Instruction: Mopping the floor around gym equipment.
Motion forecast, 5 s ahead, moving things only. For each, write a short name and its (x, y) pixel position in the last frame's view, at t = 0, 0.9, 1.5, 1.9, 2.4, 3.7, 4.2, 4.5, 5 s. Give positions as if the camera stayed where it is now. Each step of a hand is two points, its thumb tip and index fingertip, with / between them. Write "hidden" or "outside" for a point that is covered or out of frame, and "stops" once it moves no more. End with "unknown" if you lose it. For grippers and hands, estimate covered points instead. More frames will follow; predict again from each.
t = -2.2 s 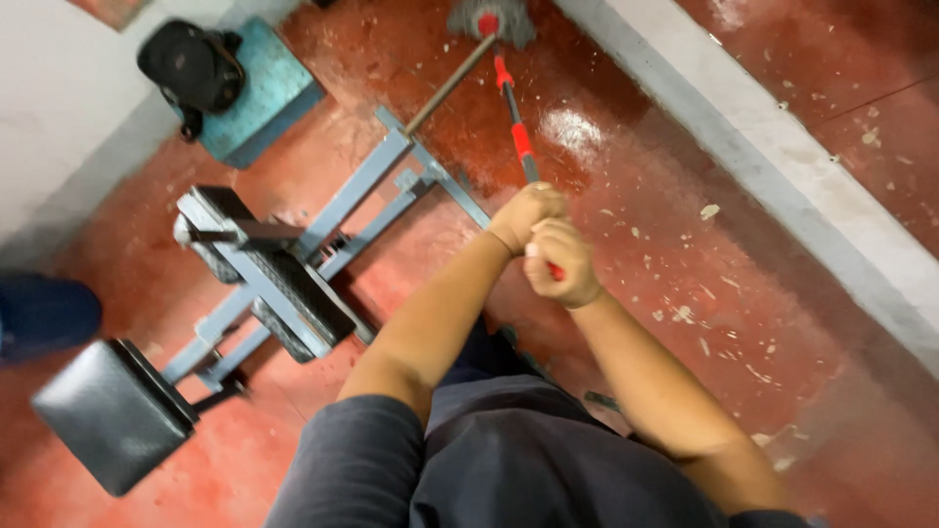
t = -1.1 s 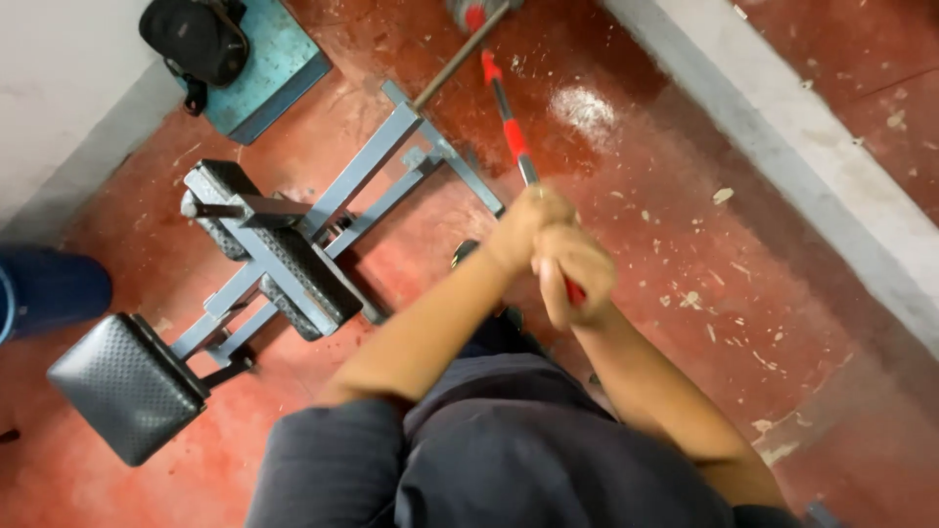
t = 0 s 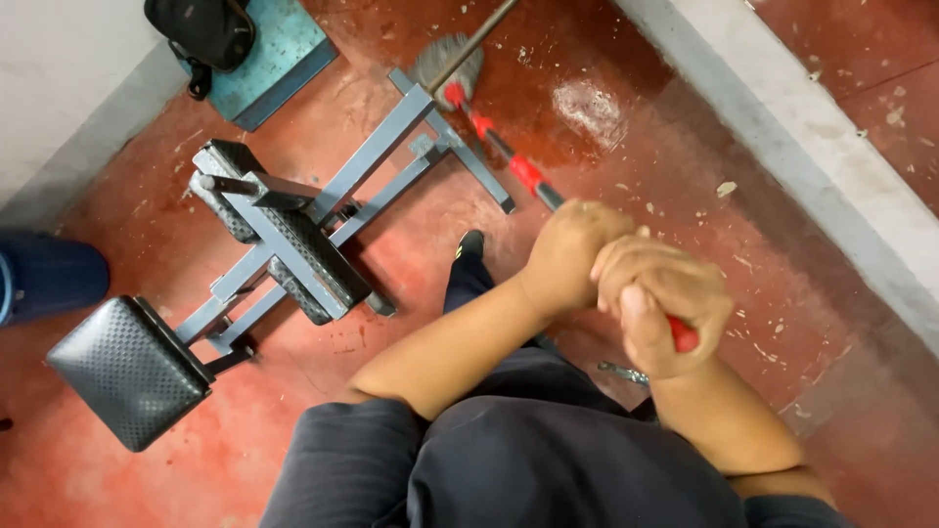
mop with red and metal handle and gray head: (527, 173) (547, 218) (541, 195) (550, 292) (515, 240) (523, 303) (529, 274) (541, 228) (518, 272)
left hand: (637, 242)/(625, 253) (609, 304)/(614, 303) (595, 272)/(580, 282) (615, 429)/(647, 391) (512, 316)/(503, 315) (515, 393)/(492, 381) (526, 340)/(497, 349) (522, 299)/(510, 299) (532, 346)/(506, 351)
right hand: (631, 289)/(621, 328) (575, 419)/(590, 409) (560, 311)/(561, 327) (608, 444)/(611, 462) (440, 340)/(458, 367) (427, 409)/(438, 447) (433, 377)/(450, 404) (455, 307)/(466, 335) (448, 379)/(464, 411)

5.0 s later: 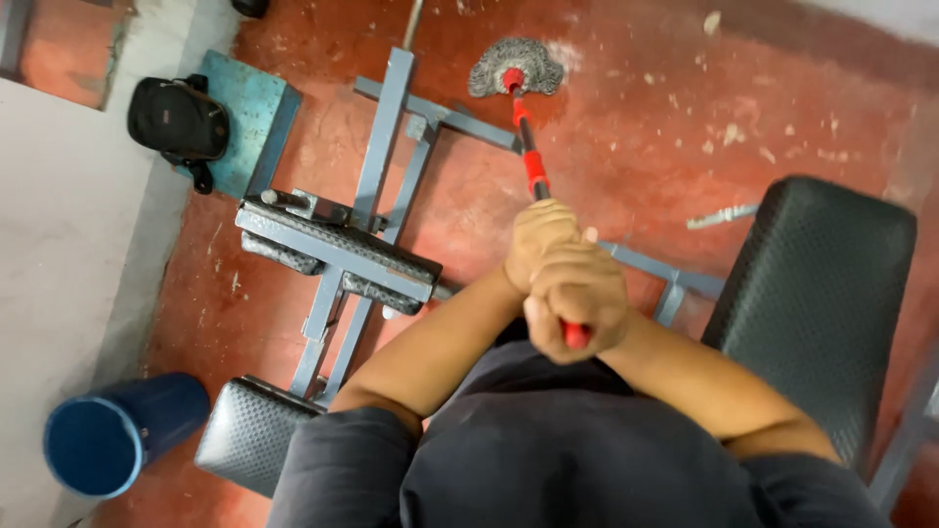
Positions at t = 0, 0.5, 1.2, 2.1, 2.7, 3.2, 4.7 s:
mop with red and metal handle and gray head: (534, 167) (551, 112) (541, 157) (452, 310) (410, 517) (407, 519) (308, 427)
left hand: (593, 232)/(573, 254) (624, 170)/(617, 178) (632, 246)/(617, 209) (538, 239)/(535, 211) (465, 445)/(474, 404) (461, 462)/(484, 472) (355, 376)/(372, 375)
right hand: (527, 296)/(561, 320) (582, 204)/(583, 223) (616, 233)/(615, 265) (444, 399)/(480, 402) outside outside (363, 461)/(376, 435)

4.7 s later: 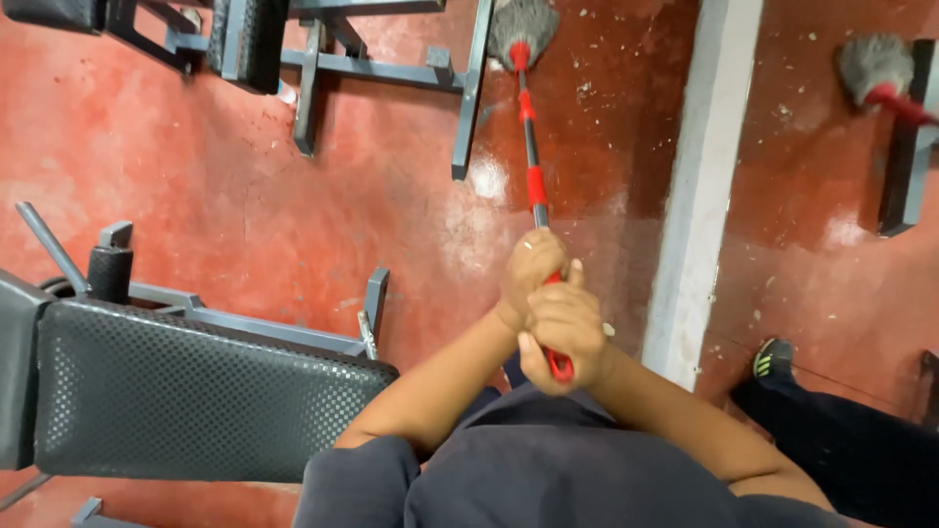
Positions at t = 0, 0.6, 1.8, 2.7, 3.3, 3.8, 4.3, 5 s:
mop with red and metal handle and gray head: (536, 185) (481, 75) (555, 253) (592, 282) (665, 490) (653, 334) (728, 407) (735, 511)
left hand: (574, 265)/(562, 277) (512, 157)/(510, 140) (586, 321)/(588, 307) (607, 312)/(601, 305) outside (629, 368)/(625, 369) (696, 465)/(678, 455) (657, 521)/(647, 492)
right hand: (515, 337)/(532, 343) (478, 188)/(496, 200) (562, 379)/(577, 390) (588, 374)/(594, 391) outside (609, 430)/(609, 446) outside outside

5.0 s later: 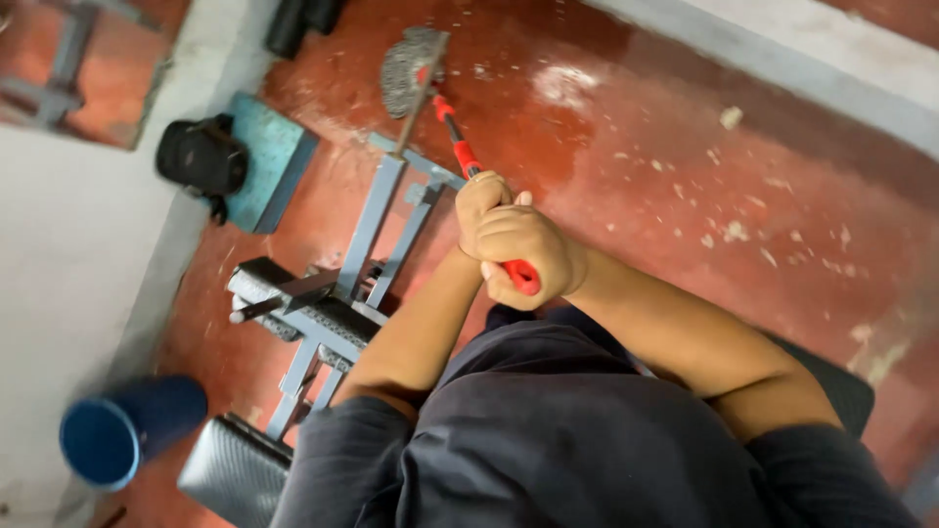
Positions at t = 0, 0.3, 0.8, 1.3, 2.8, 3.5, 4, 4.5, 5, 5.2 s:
mop with red and metal handle and gray head: (465, 155) (515, 171) (628, 219) (623, 206) (624, 90) (571, 189) (567, 218) (535, 327) (547, 309) (539, 366)
left hand: (533, 214)/(527, 212) (597, 256)/(579, 248) (626, 319)/(617, 293) (608, 301)/(596, 292) (598, 191)/(585, 185) (568, 261)/(557, 268) (576, 295)/(558, 290) (569, 390)/(551, 388) (559, 368)/(543, 367) (547, 447)/(525, 433)
right hand: (482, 262)/(505, 270) (581, 301)/(569, 311) (601, 334)/(600, 335) (557, 331)/(565, 336) (548, 200)/(550, 192) (511, 301)/(513, 289) (530, 333)/(527, 321) (504, 494)/(504, 471) (495, 447)/(486, 440) (468, 512)/(460, 507)

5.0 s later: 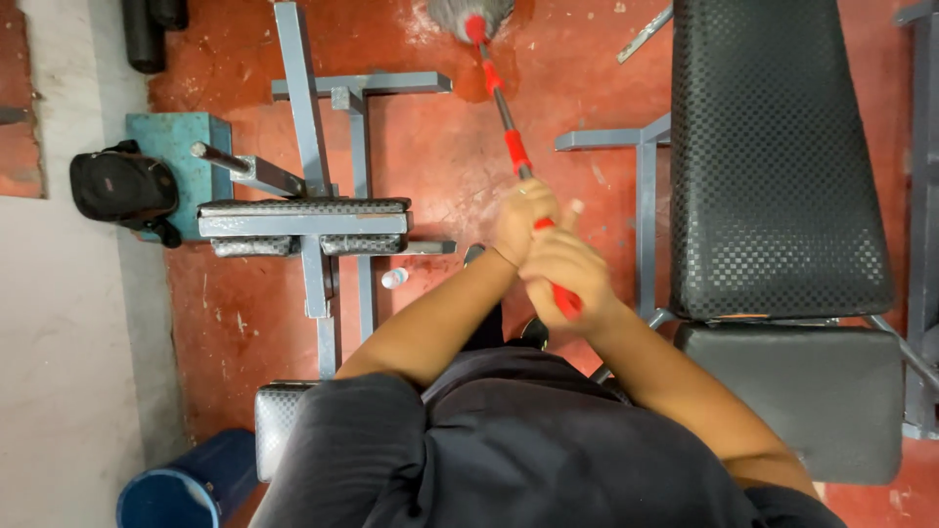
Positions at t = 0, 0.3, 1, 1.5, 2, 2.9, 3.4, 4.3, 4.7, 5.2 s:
mop with red and metal handle and gray head: (516, 148) (531, 191) (511, 130) (481, 19) (474, 1) outside outside outside outside outside
left hand: (566, 210)/(555, 222) (583, 268)/(565, 277) (574, 205)/(553, 217) (523, 113)/(505, 116) (533, 86)/(507, 107) (546, 4)/(541, 17) outside outside (502, 1)/(479, 25) (612, 42)/(581, 64)
right hand: (526, 270)/(518, 271) (529, 329)/(518, 325) (512, 245)/(514, 237) (450, 119)/(443, 108) (449, 102)/(465, 127) outside/(506, 0) outside outside (439, 20)/(458, 36) (571, 13)/(576, 69)

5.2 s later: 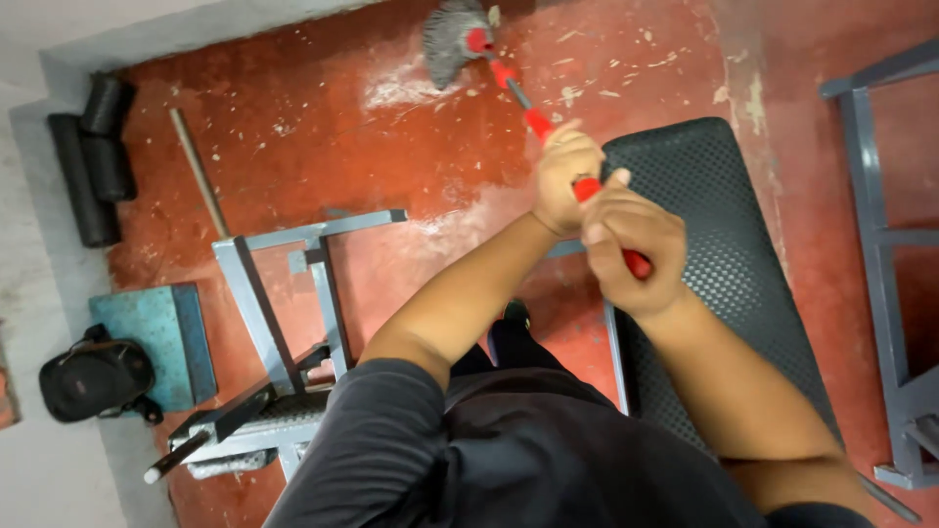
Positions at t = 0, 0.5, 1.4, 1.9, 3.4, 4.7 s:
mop with red and metal handle and gray head: (540, 126) (520, 143) (463, 109) (512, 124) (572, 181) (543, 102)
left hand: (626, 168)/(593, 182) (537, 214)/(519, 205) (497, 190)/(486, 184) (542, 187)/(531, 193) (638, 210)/(607, 243) (574, 172)/(588, 153)
right hand: (590, 218)/(601, 258) (448, 238)/(470, 261) (391, 222)/(411, 241) (467, 253)/(501, 281) (597, 319)/(626, 336) (538, 213)/(558, 232)

